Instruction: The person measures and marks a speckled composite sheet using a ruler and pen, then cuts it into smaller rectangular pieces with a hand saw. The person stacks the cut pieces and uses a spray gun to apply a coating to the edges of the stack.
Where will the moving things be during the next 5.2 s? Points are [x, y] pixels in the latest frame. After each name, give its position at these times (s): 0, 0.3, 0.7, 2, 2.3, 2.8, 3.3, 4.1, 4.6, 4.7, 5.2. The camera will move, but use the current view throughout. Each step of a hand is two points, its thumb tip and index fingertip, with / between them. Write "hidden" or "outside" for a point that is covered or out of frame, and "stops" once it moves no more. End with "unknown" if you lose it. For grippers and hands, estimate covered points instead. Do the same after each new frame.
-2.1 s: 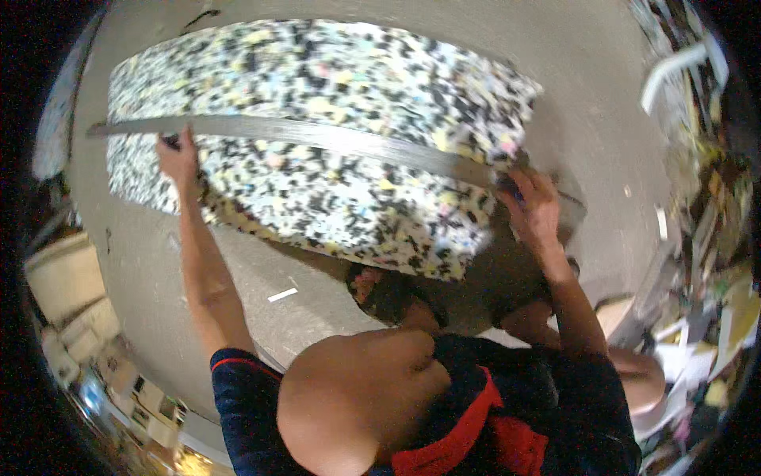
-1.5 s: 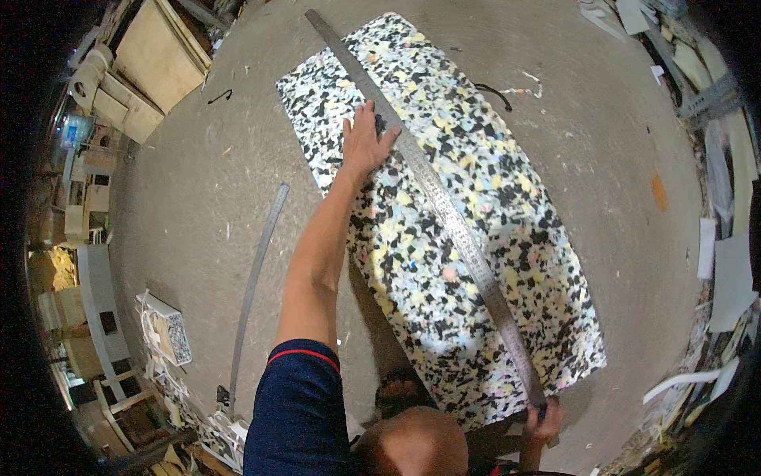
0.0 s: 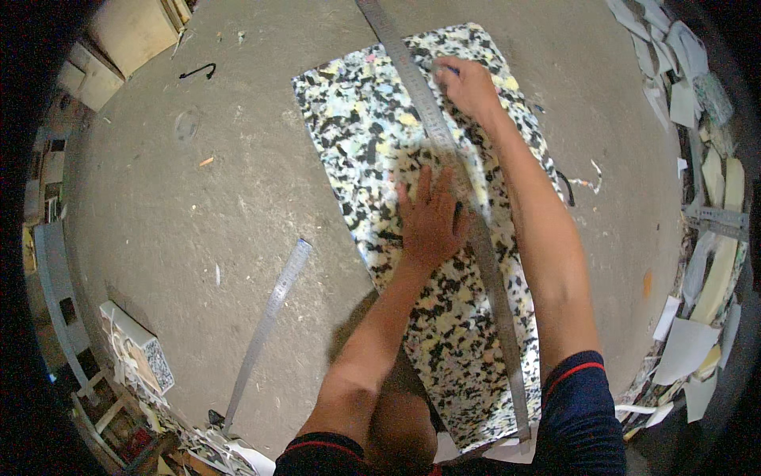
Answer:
long steel ruler: [466, 196] [482, 238] [496, 292] [482, 253] [471, 215] [462, 187] [461, 195] [516, 301] [560, 397] [572, 417] [571, 461]
blue and white marker pen: [445, 67] [541, 277] [564, 398] [550, 376] [488, 175] [405, 11] [423, 32] [596, 418] [577, 468] outside outside
blue pen cap: [458, 212] [496, 252] [528, 284] [496, 270] [467, 236] [449, 193] [452, 206] [577, 275] hidden hidden hidden
left hand: [461, 214]/[449, 178] [497, 256]/[490, 231] [534, 292]/[530, 270] [498, 278]/[487, 251] [469, 238]/[457, 224] [450, 192]/[438, 186] [456, 204]/[442, 179] [579, 280]/[585, 260] [551, 458]/[543, 454] [544, 473]/[536, 470] outside
right hand: [438, 70]/[436, 62] [540, 283]/[539, 269] [565, 402]/[566, 396] [548, 378]/[557, 381] [486, 172]/[495, 177] [397, 5]/[405, 11] [414, 26]/[412, 27] [595, 417]/[595, 414] [572, 473]/[581, 467] outside outside

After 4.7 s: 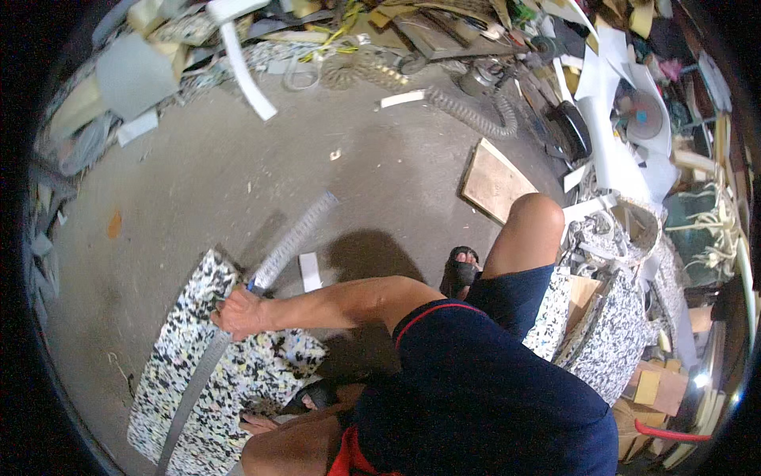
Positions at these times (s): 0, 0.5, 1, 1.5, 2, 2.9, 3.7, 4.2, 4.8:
long steel ruler: [228, 327] [459, 106] [255, 218] stops
blue and white marker pen: [247, 289] [388, 140] [491, 87] [536, 106] [530, 127] [486, 39] hidden hidden hidden
blue pen cap: hidden hidden [443, 114] [499, 109] [516, 125] [476, 35] hidden hidden hidden
left hand: [250, 416]/[254, 423] [369, 248]/[370, 277] [601, 76]/[594, 72] [624, 85]/[619, 82] [629, 97]/[626, 98] [559, 23]/[553, 20] [544, 22]/[543, 20] stops
right hand: [238, 337]/[227, 312] [468, 105]/[470, 97] [621, 59]/[616, 58] [638, 83]/[636, 82] [635, 95]/[633, 96] [576, 79]/[573, 79] [552, 37]/[555, 36] [563, 38]/[566, 37] [574, 37]/[576, 37]

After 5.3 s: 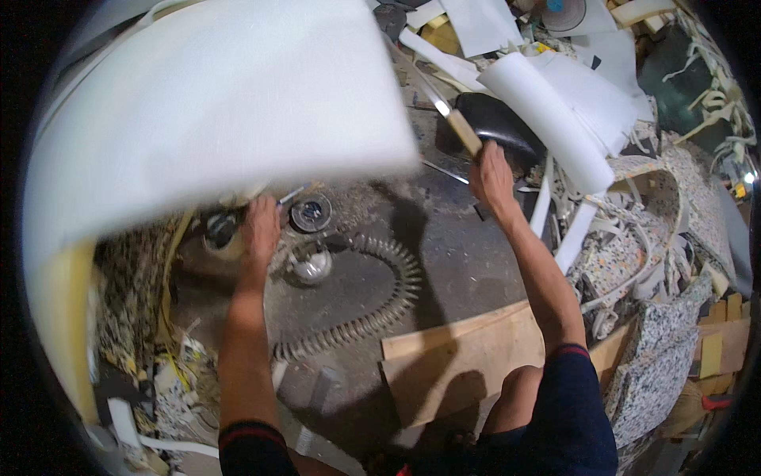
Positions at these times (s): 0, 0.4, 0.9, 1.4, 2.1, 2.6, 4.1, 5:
blue and white marker pen: [289, 196] [336, 321] [341, 465] [341, 465] hidden hidden hidden hidden
blue pen cap: hidden [326, 346] [343, 475] [343, 475] hidden hidden hidden hidden
long knife with wooden handle: [445, 109] [499, 278] [348, 436] outside outside outside outside outside
left hand: [277, 211]/[271, 203] [314, 458]/[307, 452] outside unknown
right hand: [476, 162]/[482, 155] [512, 413]/[516, 401] outside outside outside outside unknown

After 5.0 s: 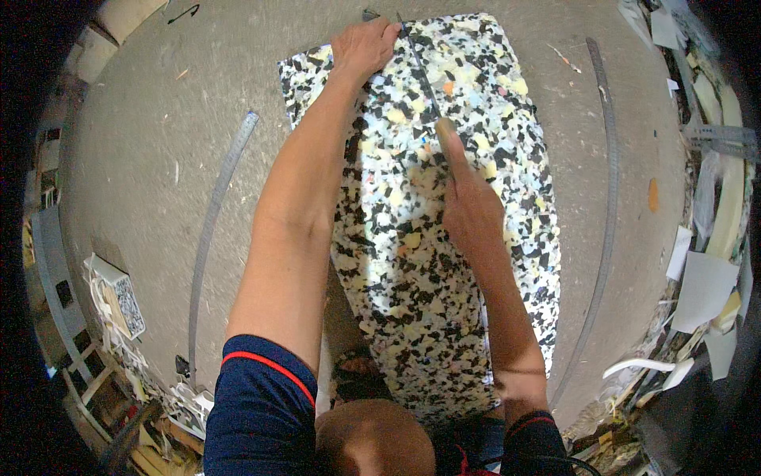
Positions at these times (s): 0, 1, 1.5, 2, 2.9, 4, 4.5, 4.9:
speckled composite foam sheet: [434, 202] [434, 213] [435, 221] [439, 232] [448, 235] hidden hidden hidden
long knife with wooden handle: [438, 113] [448, 165] [463, 208] [494, 242] [510, 303] [533, 347] [534, 363] [531, 368]
left hand: [397, 26]/[383, 32] [392, 30]/[379, 29] [407, 28]/[386, 30] [431, 26]/[411, 20] [465, 19]/[438, 14] unknown
right hand: [454, 177]/[455, 127] [466, 229]/[468, 183] [473, 269]/[484, 229] [499, 299]/[510, 264] [512, 353]/[522, 324] [532, 379]/[544, 360] [533, 394]/[545, 373] [531, 399]/[542, 380]

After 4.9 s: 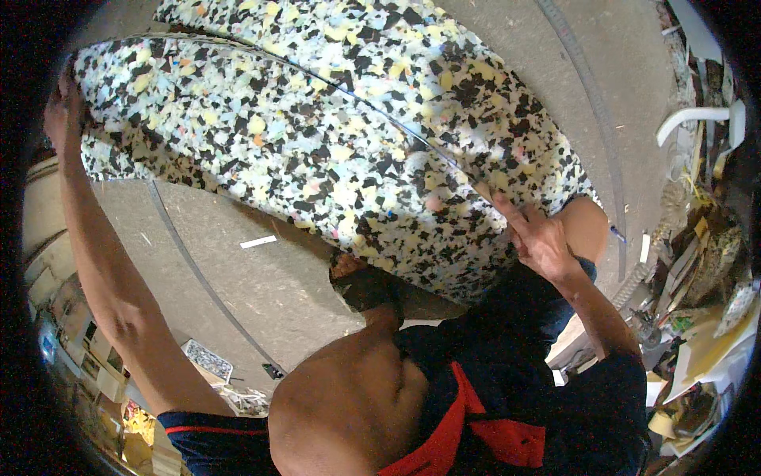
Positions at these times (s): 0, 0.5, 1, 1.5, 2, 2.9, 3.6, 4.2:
speckled composite foam sheet: hidden [295, 161] [399, 245] [462, 252] [469, 259] [476, 247] stops
long knife with wooden handle: [472, 181] [440, 220] [462, 284] [507, 294] [527, 303] [554, 302] [574, 308] [578, 301]
right hand: [516, 228]/[495, 191] [478, 271]/[465, 246] [498, 315]/[485, 303] [530, 307]/[525, 300] [547, 316]/[541, 309] [567, 319]/[565, 313] [582, 322]/[583, 319] [587, 315]/[588, 309]

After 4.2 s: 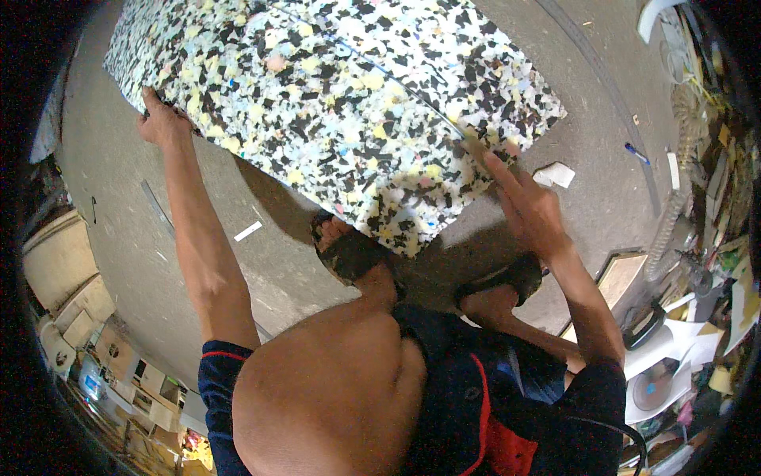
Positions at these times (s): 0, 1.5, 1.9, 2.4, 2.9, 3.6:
speckled composite foam sheet: [297, 77] [349, 70] [494, 92] [462, 89] [447, 82] [268, 103]
long knife with wooden handle: [461, 133] [537, 193] [538, 179] [541, 187] [529, 178] [580, 225]
left hand: [142, 90]/[154, 99] [337, 42]/[321, 42] [544, 341]/[559, 314] [538, 301]/[541, 264] [536, 291]/[526, 241] [159, 98]/[163, 113]
right hand: [503, 183]/[487, 147] [567, 234]/[562, 205] [572, 223]/[566, 195] [572, 229]/[567, 202] [567, 223]/[558, 194] [615, 246]/[633, 214]

